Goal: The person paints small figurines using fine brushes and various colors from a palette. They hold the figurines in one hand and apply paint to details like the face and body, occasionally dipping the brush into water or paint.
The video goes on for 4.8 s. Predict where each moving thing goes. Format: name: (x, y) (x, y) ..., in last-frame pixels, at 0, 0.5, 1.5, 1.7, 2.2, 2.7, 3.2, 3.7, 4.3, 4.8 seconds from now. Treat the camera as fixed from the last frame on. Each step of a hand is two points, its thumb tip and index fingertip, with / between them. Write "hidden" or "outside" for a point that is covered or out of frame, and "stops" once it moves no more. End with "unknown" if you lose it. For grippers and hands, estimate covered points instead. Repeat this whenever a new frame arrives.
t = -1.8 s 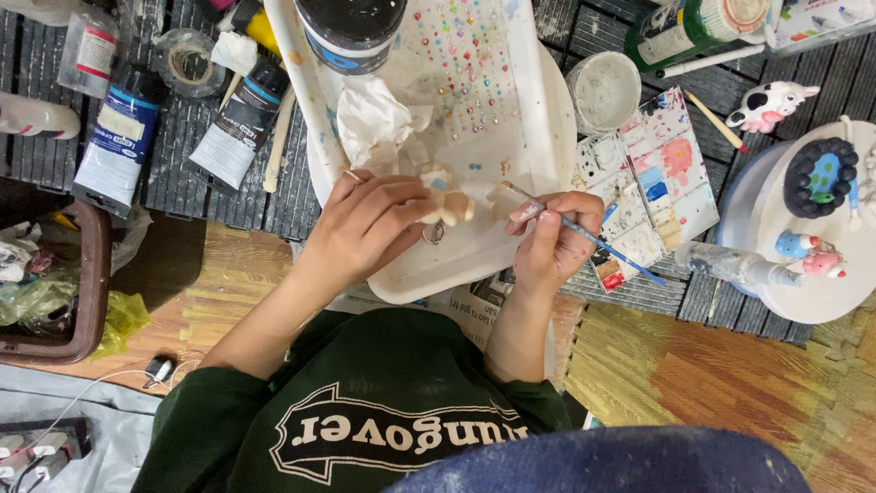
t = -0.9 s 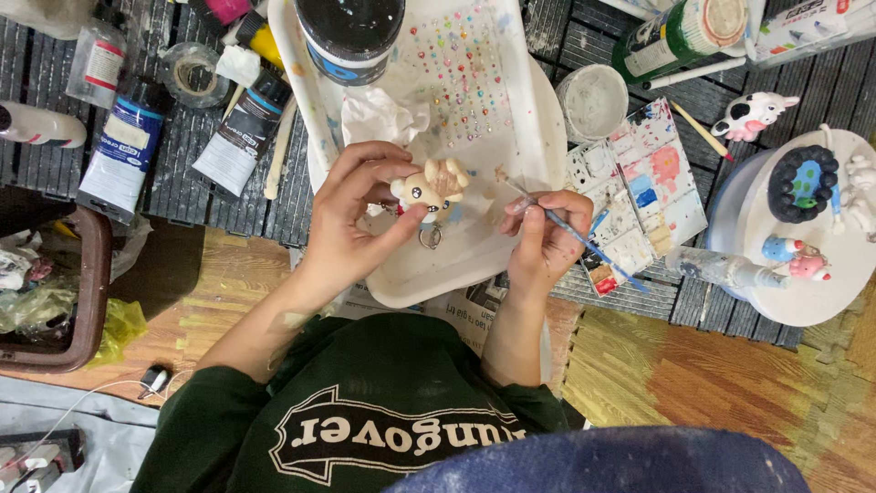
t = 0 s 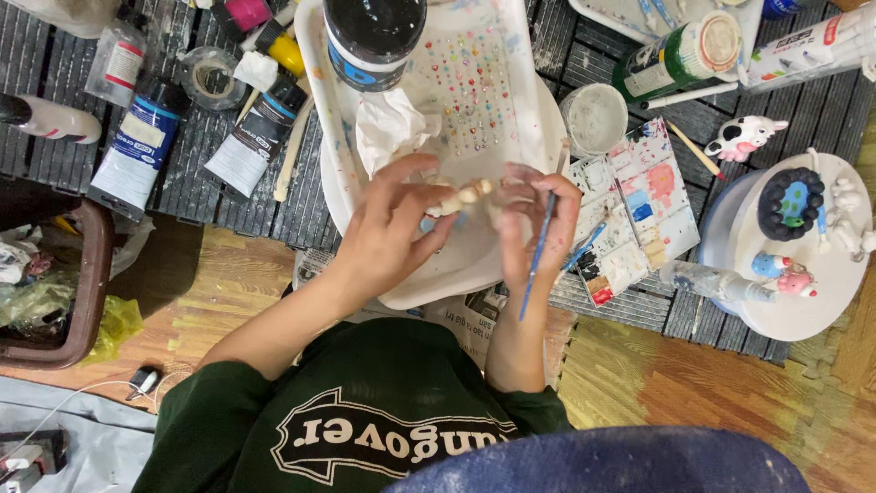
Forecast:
cream animal figurine with red topper: (458, 199) (489, 195) (491, 233) (494, 231) (492, 232) (478, 202) (471, 196) (470, 193) stops
blue-handled fine paintbrush: (538, 246) (518, 231) (533, 273) (536, 269) (542, 259) (579, 241) (591, 239) (583, 232) stops
left hand: (450, 218)/(441, 191) (445, 227)/(465, 201) (416, 213)/(404, 194) (444, 275)/(442, 199) (467, 262)/(484, 193) (461, 230)/(464, 174) (461, 225)/(457, 169) (462, 225)/(455, 167) (455, 218)/(451, 169) (452, 214)/(452, 169)
right hand: (503, 206)/(540, 181) (470, 218)/(510, 176) (471, 250)/(543, 235) (474, 248)/(547, 225) (480, 247)/(543, 209) (564, 205)/(589, 179) (601, 218)/(592, 186) (578, 213)/(580, 214) (574, 225)/(575, 219) (572, 227)/(575, 220)

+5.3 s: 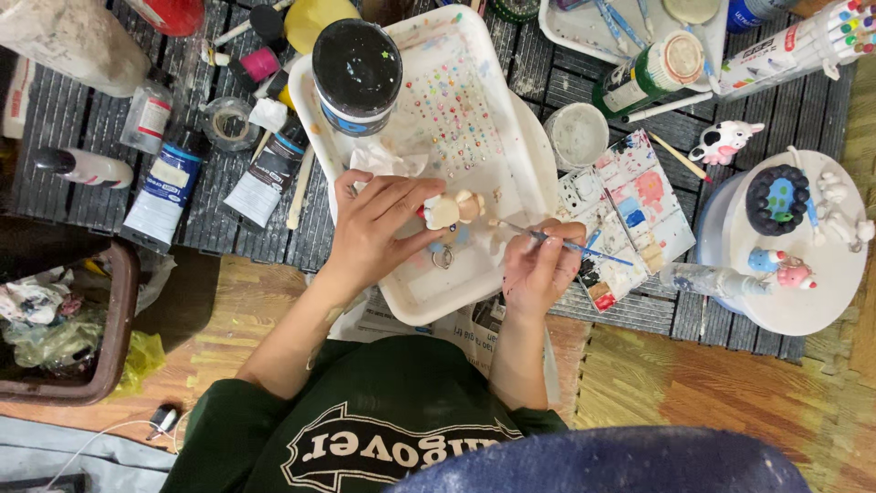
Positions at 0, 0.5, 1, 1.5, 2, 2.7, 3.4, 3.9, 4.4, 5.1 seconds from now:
cream animal figurine with red topper: (450, 210) (457, 209) (464, 214) (466, 216) (459, 214) (481, 254) (531, 306) (530, 315) stops
blue-handled fine paintbrush: (565, 245) (558, 10) outside (359, 3) stops
red-handled fine paintbrush: hidden hidden outside outside outside (756, 299) (704, 353) (703, 372) (697, 370) (699, 353)
left hand: (444, 233)/(437, 186) (453, 236)/(439, 185) (466, 242)/(442, 194) (465, 243)/(443, 195) (457, 242)/(438, 196) (479, 276)/(466, 237) (521, 324)/(527, 285) (520, 332)/(531, 295) stops
right hand: (555, 238)/(552, 238) outside outside outside outside (713, 271)/(694, 267) (669, 333)/(667, 336) (683, 355)/(676, 355) (689, 361)/(685, 354) (688, 335)/(688, 335)

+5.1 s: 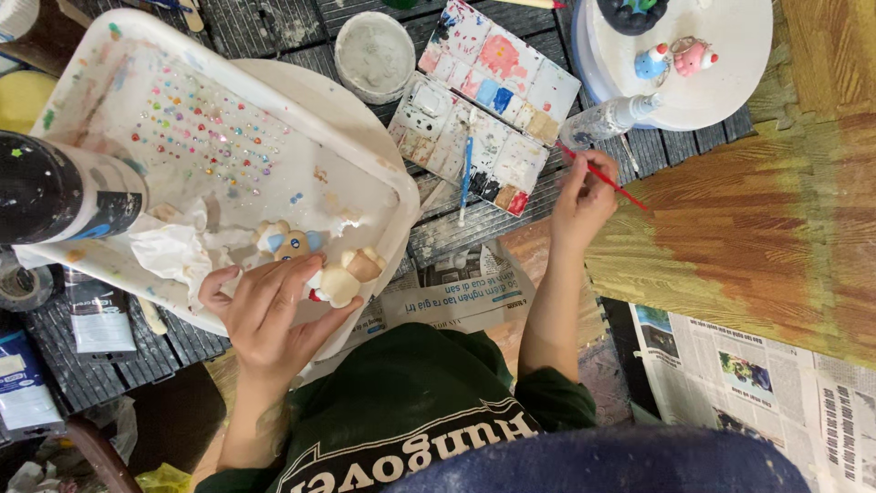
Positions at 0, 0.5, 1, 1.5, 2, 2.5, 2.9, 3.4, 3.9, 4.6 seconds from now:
cream animal figurine with red topper: (344, 278) (345, 278) (348, 278) (350, 281) (324, 275) (284, 264) (290, 267) stops
red-handled fine paintbrush: (597, 171) (586, 163) (604, 152) (603, 151) (470, 201) (431, 237) (387, 188) (384, 194) (385, 195) (382, 188)
left hand: (356, 296)/(317, 262) (358, 299)/(318, 261) (360, 297)/(321, 263) (358, 302)/(319, 262) (342, 300)/(290, 265) (310, 284)/(246, 266) (318, 290)/(257, 261) (322, 292)/(263, 263) stops
right hand: (582, 157)/(583, 156) (569, 150)/(569, 147) (583, 138)/(584, 140) (587, 142)/(588, 144) (461, 202)/(455, 204) (391, 250)/(384, 241) (343, 234)/(348, 232) (338, 241)/(346, 236) (335, 242)/(342, 238) (332, 233)/(338, 230)

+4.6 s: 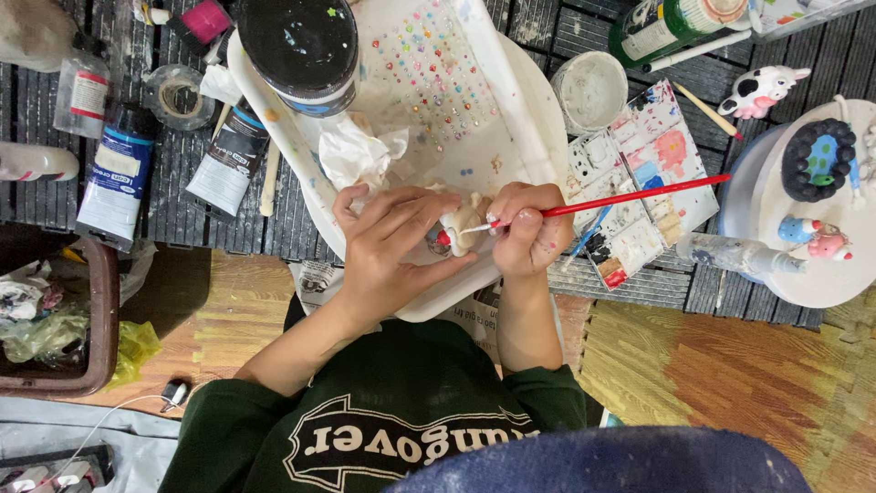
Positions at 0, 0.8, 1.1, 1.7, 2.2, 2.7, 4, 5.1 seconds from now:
red-handled fine paintbrush: (594, 204) (593, 222) (591, 250) (601, 216) (616, 249) (586, 271) (589, 262) (596, 201)
right hand: (528, 215)/(512, 211) (525, 230)/(510, 222) (518, 242)/(508, 229) (543, 221)/(525, 221) (583, 238)/(564, 225) (552, 253)/(544, 238) (561, 243)/(548, 228) (574, 192)/(553, 198)

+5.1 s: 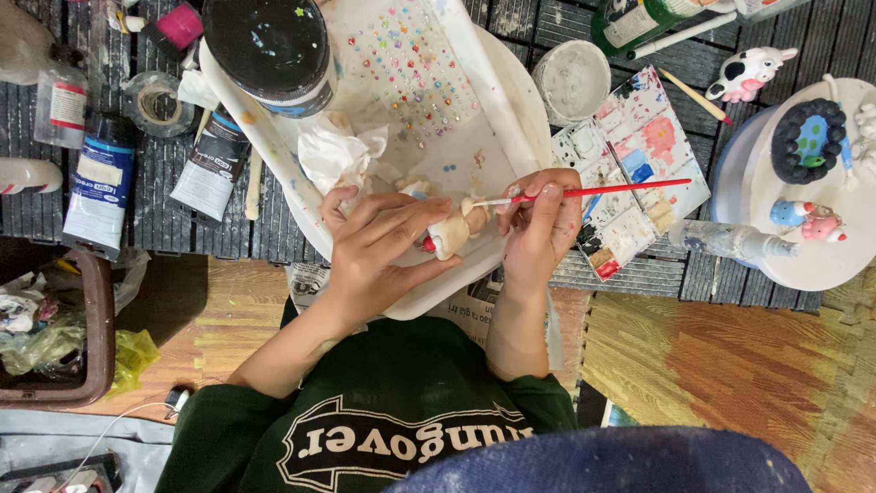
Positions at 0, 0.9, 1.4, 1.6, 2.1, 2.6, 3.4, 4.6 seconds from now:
red-handled fine paintbrush: (580, 192) (583, 192) (581, 193) (585, 192) (589, 204) (602, 218) (551, 306) (549, 306)
right hand: (559, 183)/(538, 190) (569, 184)/(548, 189) (564, 184)/(545, 192) (570, 183)/(548, 190) (572, 193)/(552, 198) (592, 203)/(574, 197) (505, 277)/(506, 260) (498, 274)/(498, 260)

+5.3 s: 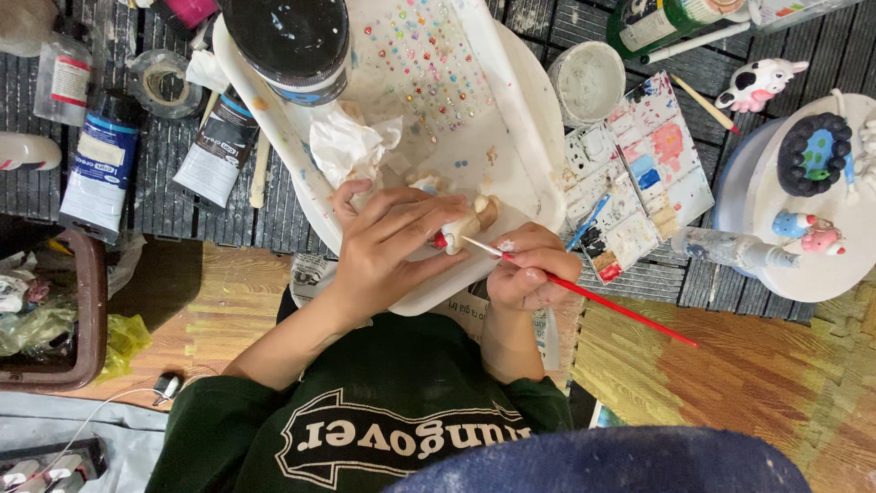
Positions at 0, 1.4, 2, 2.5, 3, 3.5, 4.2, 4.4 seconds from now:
cream animal figurine with red topper: (464, 226) (465, 226) (460, 225) (459, 229) (459, 227) (470, 247) (451, 232) (455, 232)
red-handled fine paintbrush: (578, 289) (579, 269) (541, 245) (515, 252) (514, 247) (539, 237) (529, 249) (607, 234)
left hand: (461, 253)/(456, 210) (461, 258)/(456, 209) (460, 263)/(447, 200) (459, 264)/(453, 206) (461, 263)/(454, 204) (466, 288)/(449, 200) (464, 267)/(454, 196) (462, 273)/(456, 197)
right hand: (536, 269)/(532, 253) (578, 245)/(580, 229) (469, 245)/(531, 224) (460, 242)/(505, 243) (463, 246)/(503, 237) (479, 266)/(523, 228) (460, 254)/(515, 220) (604, 237)/(582, 218)

